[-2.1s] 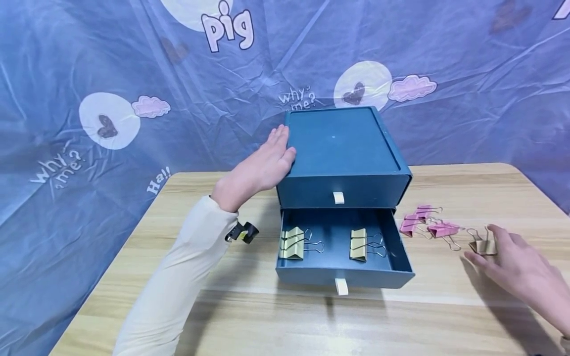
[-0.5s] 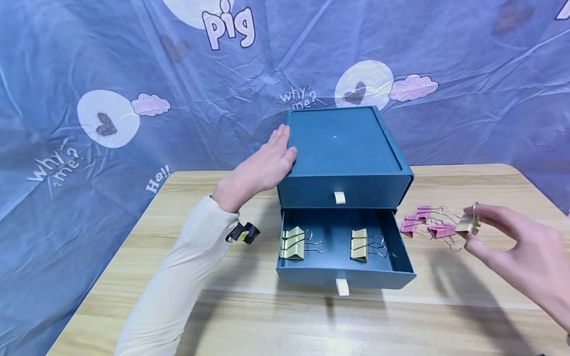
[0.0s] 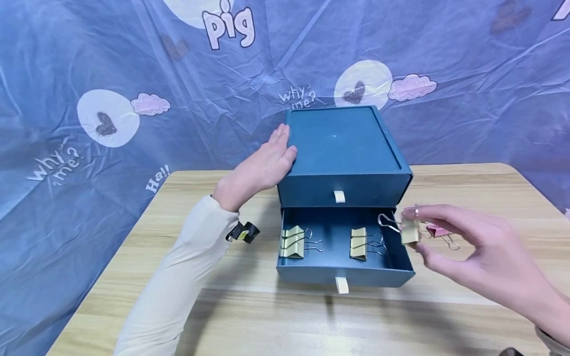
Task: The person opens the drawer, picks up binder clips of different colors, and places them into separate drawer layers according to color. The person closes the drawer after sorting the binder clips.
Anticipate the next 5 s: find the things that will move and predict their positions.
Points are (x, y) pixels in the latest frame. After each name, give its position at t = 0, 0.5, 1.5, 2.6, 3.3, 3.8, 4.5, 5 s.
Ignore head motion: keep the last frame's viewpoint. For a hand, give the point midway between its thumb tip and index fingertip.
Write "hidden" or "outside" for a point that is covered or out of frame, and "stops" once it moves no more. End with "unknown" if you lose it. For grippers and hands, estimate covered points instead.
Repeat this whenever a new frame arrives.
yellow binder clip: (413, 230) (348, 240) (341, 247) stops

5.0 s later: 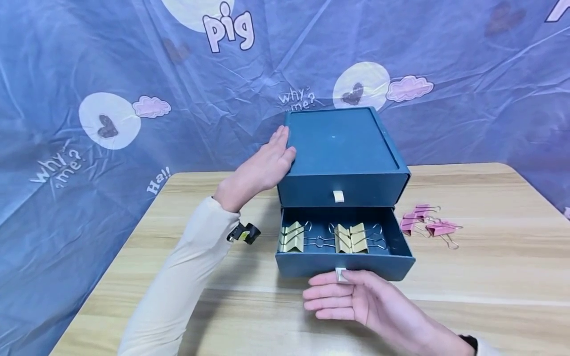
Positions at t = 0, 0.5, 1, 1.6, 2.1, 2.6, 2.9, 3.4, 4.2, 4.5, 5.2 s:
teal middle drawer: (343, 245) (343, 241) (342, 231) (340, 225) (338, 217) stops
right hand: (332, 280) (331, 274) (329, 265) (327, 249) (326, 235) (324, 255) (324, 255) (330, 244) (333, 241) (328, 242) (327, 252)

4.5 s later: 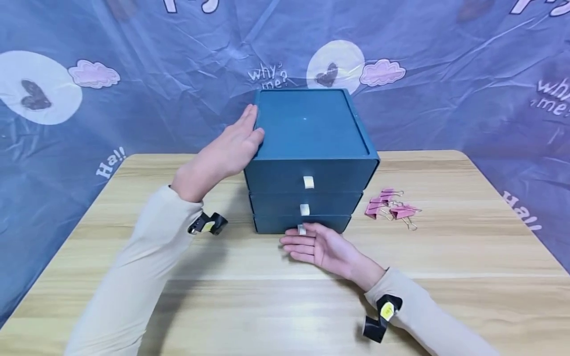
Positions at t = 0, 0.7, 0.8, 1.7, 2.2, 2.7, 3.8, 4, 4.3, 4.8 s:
teal bottom drawer: (303, 223) (303, 229) (304, 230) (305, 235) (306, 240) (307, 246) (307, 252) stops
right hand: (298, 231) (297, 241) (297, 246) (299, 255) (299, 267) (301, 280) (320, 310) (338, 285) (365, 240) (380, 205)

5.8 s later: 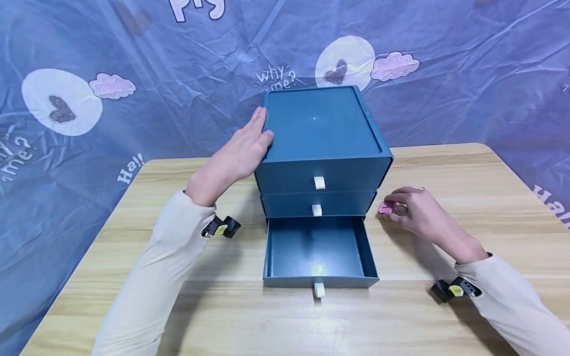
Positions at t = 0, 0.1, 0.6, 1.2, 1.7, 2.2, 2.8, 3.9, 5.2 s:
pink binder clip: (387, 207) (387, 205) (383, 216) (354, 251) (336, 258) stops
pink binder clip: (404, 193) (404, 193) (404, 193) (404, 193) (404, 193) (404, 193) (404, 193) (406, 195) (388, 207)
right hand: (393, 208) (393, 206) (388, 218) (357, 257) (337, 270) (342, 270) (395, 230) (412, 196) (396, 210)

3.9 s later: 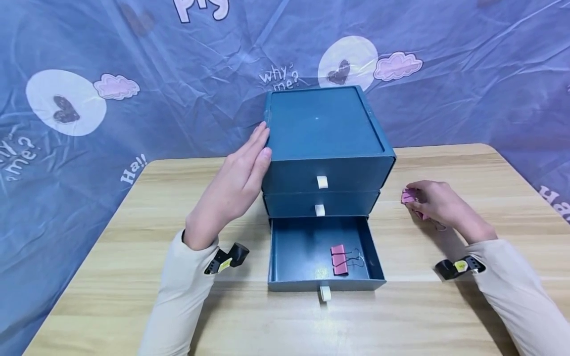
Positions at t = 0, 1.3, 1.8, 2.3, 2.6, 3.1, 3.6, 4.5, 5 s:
pink binder clip: (409, 196) (392, 207) (384, 215) (379, 227) (375, 233) (361, 243) (341, 255) (311, 256) (303, 258)
right hand: (415, 196) (399, 210) (392, 219) (386, 230) (382, 239) (364, 249) (346, 255) (314, 258) (306, 261)

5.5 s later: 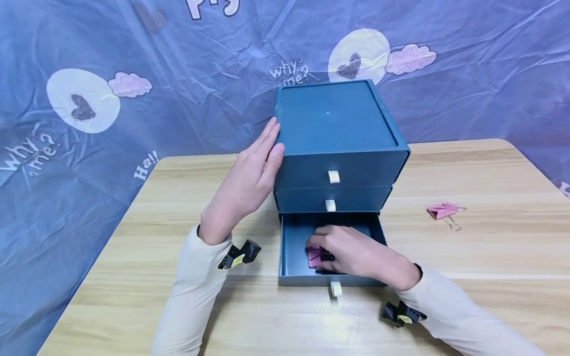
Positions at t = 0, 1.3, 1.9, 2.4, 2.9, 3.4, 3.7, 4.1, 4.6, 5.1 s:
pink binder clip: (443, 211) (443, 211) (443, 211) (443, 211) (442, 206) (444, 206) (443, 205) (426, 208) (379, 246) (314, 255)
right hand: (318, 262) (326, 259) (392, 225) (444, 198) (443, 204) (444, 207) (441, 210) (427, 212) (379, 248) (314, 257)

